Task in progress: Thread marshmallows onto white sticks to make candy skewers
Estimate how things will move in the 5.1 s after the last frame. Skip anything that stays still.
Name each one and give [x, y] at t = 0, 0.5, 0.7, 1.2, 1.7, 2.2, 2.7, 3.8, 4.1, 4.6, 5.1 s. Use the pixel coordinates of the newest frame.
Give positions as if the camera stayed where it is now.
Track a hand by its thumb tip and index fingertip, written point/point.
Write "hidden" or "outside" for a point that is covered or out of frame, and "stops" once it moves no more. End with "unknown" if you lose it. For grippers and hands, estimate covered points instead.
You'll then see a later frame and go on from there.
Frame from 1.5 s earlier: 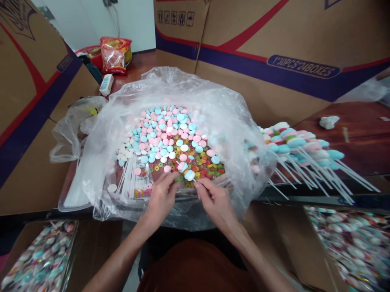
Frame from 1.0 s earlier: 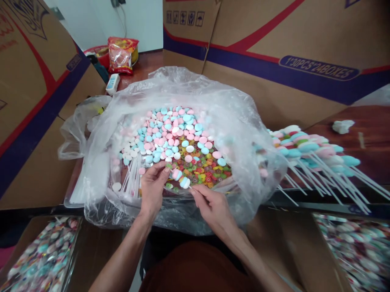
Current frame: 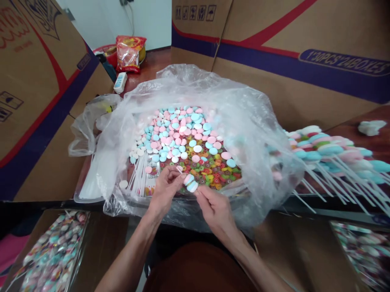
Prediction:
marshmallow skewer on white stick: [192, 186] [204, 179] [202, 180] [200, 181] [195, 182] [189, 182] [186, 181] [386, 150] [352, 150] hidden hidden
blue marshmallow: hidden hidden hidden hidden [164, 156] [174, 161] [176, 164] hidden hidden hidden hidden
green gummy ring: [185, 175] [197, 167] [194, 169] [192, 169] [186, 171] [180, 171] [179, 170] hidden hidden hidden hidden
left hand: [186, 174]/[181, 171] [165, 158]/[168, 152] [160, 157]/[165, 150] [162, 161]/[165, 154] [165, 158]/[166, 153] [174, 164]/[174, 157] [174, 166]/[177, 161] [180, 168]/[175, 164] [178, 169]/[176, 165] [178, 173]/[181, 170] [175, 173]/[177, 170]
right hand: [198, 190]/[199, 202] [206, 185]/[210, 198] [205, 186]/[208, 199] [203, 186]/[206, 199] [200, 188]/[203, 201] [194, 187]/[198, 199] [190, 186]/[196, 198] [387, 162]/[356, 171] [366, 156]/[362, 158] [184, 193]/[177, 200] unknown

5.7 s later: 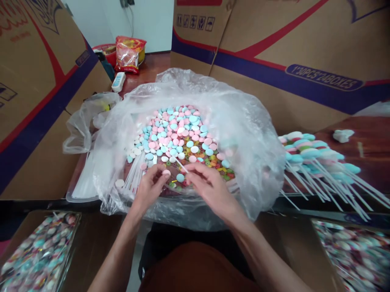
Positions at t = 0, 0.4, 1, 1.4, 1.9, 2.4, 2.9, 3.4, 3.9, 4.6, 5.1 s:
white skewer stick: [185, 169] [177, 171] [193, 166] [184, 178] [182, 183] [180, 183] [214, 177] [205, 184] [193, 185] [192, 185] [189, 186]
pink and blue marshmallow: [166, 173] [168, 174] [178, 174] [170, 168] [168, 168] [174, 170] [211, 173] [203, 181] [191, 183] [189, 182] [188, 184]
yellow gummy ring: hidden hidden hidden hidden hidden hidden hidden hidden [179, 167] [178, 169] [183, 180]
left hand: [169, 174]/[168, 175] [172, 175]/[171, 174] [178, 175]/[179, 167] [175, 171]/[170, 166] [171, 171]/[169, 164] [174, 175]/[175, 166] [188, 176]/[196, 171] [185, 173]/[189, 172] [184, 171]/[178, 167] [181, 170]/[177, 172] [188, 179]/[178, 171]
right hand: [183, 175]/[178, 178] [183, 179]/[179, 178] [181, 171]/[181, 172] [192, 183]/[182, 185] [189, 188]/[179, 189] [182, 184]/[180, 196] [212, 178]/[209, 186] [208, 186]/[204, 195] [197, 189]/[194, 197] stops

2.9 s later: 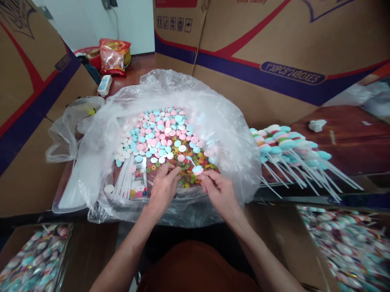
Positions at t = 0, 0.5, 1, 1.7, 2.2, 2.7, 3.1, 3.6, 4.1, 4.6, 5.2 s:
white skewer stick: [200, 174] [193, 181] [181, 184] [180, 183] [178, 185] [188, 179] [191, 178] [194, 176] [184, 178] [180, 179] [190, 172]
pink and blue marshmallow: [197, 170] [191, 179] [180, 182] [178, 181] [176, 183] [186, 176] [190, 176] [193, 174] [182, 176] [178, 178] [188, 170]
white marshmallow: hidden hidden hidden hidden hidden [168, 148] [181, 148] [181, 149] [171, 161] [171, 167] [185, 162]
yellow gummy ring: hidden hidden [167, 167] [166, 169] [171, 180] [183, 171] [187, 170] [190, 168] [179, 171] [174, 173] [187, 166]
left hand: [177, 175]/[184, 170] [174, 172]/[178, 171] [171, 170]/[166, 167] [168, 169]/[165, 172] [175, 178]/[166, 171] [168, 158]/[174, 153] [179, 152]/[184, 149] [182, 153]/[184, 148] [174, 164]/[172, 159] [170, 171]/[173, 164] [171, 159]/[176, 153]
right hand: [199, 175]/[197, 183] [195, 183]/[193, 192] [185, 187]/[184, 195] [184, 186]/[180, 195] [183, 186]/[181, 196] [190, 180]/[189, 191] [194, 180]/[193, 192] [197, 179]/[193, 187] [186, 181]/[184, 188] [182, 181]/[182, 192] [190, 175]/[189, 185]

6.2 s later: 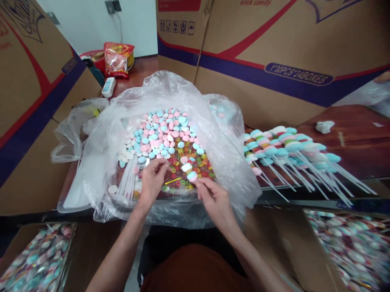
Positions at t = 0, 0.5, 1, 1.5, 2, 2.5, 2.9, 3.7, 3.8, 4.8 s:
white skewer stick: [193, 178] [194, 179] [195, 179] [193, 180] [187, 182] [181, 184] [181, 185] [176, 184] [175, 184] [184, 178]
pink and blue marshmallow: [192, 176] [193, 177] [194, 178] [192, 178] [186, 182] [180, 184] [180, 183] [175, 183] [174, 182] [183, 177]
white marshmallow: [186, 167] [188, 169] [189, 168] [187, 169] [179, 172] [172, 174] [172, 175] [170, 175] [171, 175] [179, 169]
yellow gummy ring: [189, 172] [190, 173] [191, 173] [189, 174] [183, 177] [176, 179] [176, 179] [172, 179] [172, 178] [181, 172]
orange gummy ring: hidden hidden hidden hidden [172, 166] [163, 165] [168, 169] hidden hidden [177, 164]
left hand: [168, 163]/[168, 163] [173, 172]/[176, 174] [178, 174]/[184, 173] [179, 173]/[183, 177] [175, 168]/[175, 167] [167, 162]/[171, 162] [171, 166]/[175, 166] [170, 166]/[173, 165] [171, 167]/[174, 166] [159, 163]/[167, 161]
right hand: [196, 182]/[192, 188] [197, 183]/[195, 191] [198, 183]/[196, 192] [198, 185]/[195, 192] [192, 187]/[188, 193] [187, 188]/[183, 195] [187, 189]/[182, 195] [181, 188]/[178, 195] [179, 186]/[176, 195] [186, 181]/[186, 191]

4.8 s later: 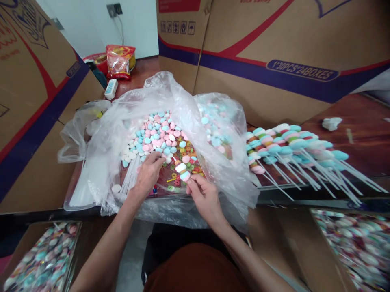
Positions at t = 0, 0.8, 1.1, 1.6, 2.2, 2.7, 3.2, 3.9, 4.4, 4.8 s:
white skewer stick: [186, 177] [187, 177] [186, 177] [186, 177] [186, 178] [185, 187] [183, 189] [176, 186] [174, 182] [294, 161]
pink and blue marshmallow: [185, 175] [185, 175] [185, 175] [186, 175] [185, 176] [185, 187] [182, 188] [175, 185] [174, 181] [293, 159]
white marshmallow: [181, 168] [181, 167] [181, 167] [181, 166] [181, 167] [178, 178] [176, 180] [171, 176] [171, 173] [292, 145]
white marshmallow: hidden [160, 170] [169, 172] [167, 182] [170, 174] [165, 172] [166, 169] [166, 167] [169, 167] [291, 131]
yellow gummy ring: [183, 171] [183, 171] [183, 171] [183, 171] [183, 172] [181, 183] [179, 184] [173, 180] [172, 177] [293, 153]
orange gummy ring: [179, 163] [179, 162] [178, 162] [178, 162] [178, 163] [174, 174] [172, 176] [169, 172] hidden hidden
left hand: [161, 163]/[169, 161] [164, 170]/[164, 169] [172, 174]/[174, 175] [170, 182]/[174, 178] [170, 175]/[173, 172] [168, 172]/[167, 171] [168, 171]/[167, 166] [167, 170]/[168, 165] [166, 171]/[166, 164] [158, 170]/[156, 165]
right hand: [188, 179]/[188, 189] [188, 179]/[188, 187] [188, 180]/[189, 190] [189, 180]/[188, 187] [188, 181]/[188, 189] [190, 190]/[188, 198] [187, 191]/[187, 199] [180, 188]/[179, 196] [180, 185]/[176, 191] [293, 173]/[278, 173]

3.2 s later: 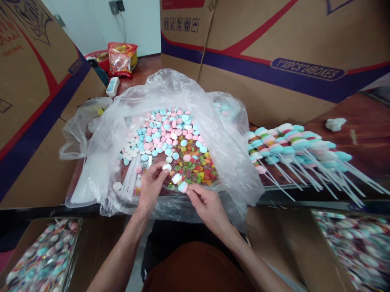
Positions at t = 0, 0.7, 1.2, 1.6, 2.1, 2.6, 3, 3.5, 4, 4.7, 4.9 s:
white skewer stick: [183, 187] [177, 184] [175, 180] [297, 161] hidden hidden hidden hidden hidden hidden hidden
white skewer stick: hidden hidden hidden hidden hidden hidden [135, 180] [164, 177] [162, 179] [160, 182] [160, 182]
pink and blue marshmallow: [183, 187] [176, 183] [175, 179] [296, 159] hidden hidden hidden hidden hidden hidden hidden
white marshmallow: [177, 178] [172, 175] [172, 172] [296, 145] hidden hidden hidden hidden hidden hidden hidden
white marshmallow: [167, 167] [167, 166] [170, 165] [294, 131] hidden hidden hidden hidden hidden hidden hidden
blue and white marshmallow: hidden hidden hidden hidden hidden hidden hidden hidden [137, 165] [145, 169] [146, 172]
yellow gummy ring: [180, 182] [174, 179] [173, 176] [296, 152] hidden hidden hidden hidden hidden hidden hidden
left hand: [169, 169]/[168, 164] [168, 169]/[169, 164] [167, 169]/[167, 163] [159, 169]/[157, 163] [137, 167]/[138, 165] [116, 173]/[117, 170] [124, 171]/[125, 167] [142, 160]/[146, 155] [135, 166]/[136, 162] [145, 171]/[148, 163] [146, 174]/[149, 167]
right hand: [188, 190]/[187, 198] [181, 186]/[179, 195] [181, 183]/[176, 190] [296, 172]/[281, 173] [231, 178]/[223, 173] [127, 172]/[128, 174] [134, 174]/[134, 165] [169, 189]/[166, 184] [168, 189]/[165, 190] [165, 189]/[166, 196] [165, 188]/[165, 194]

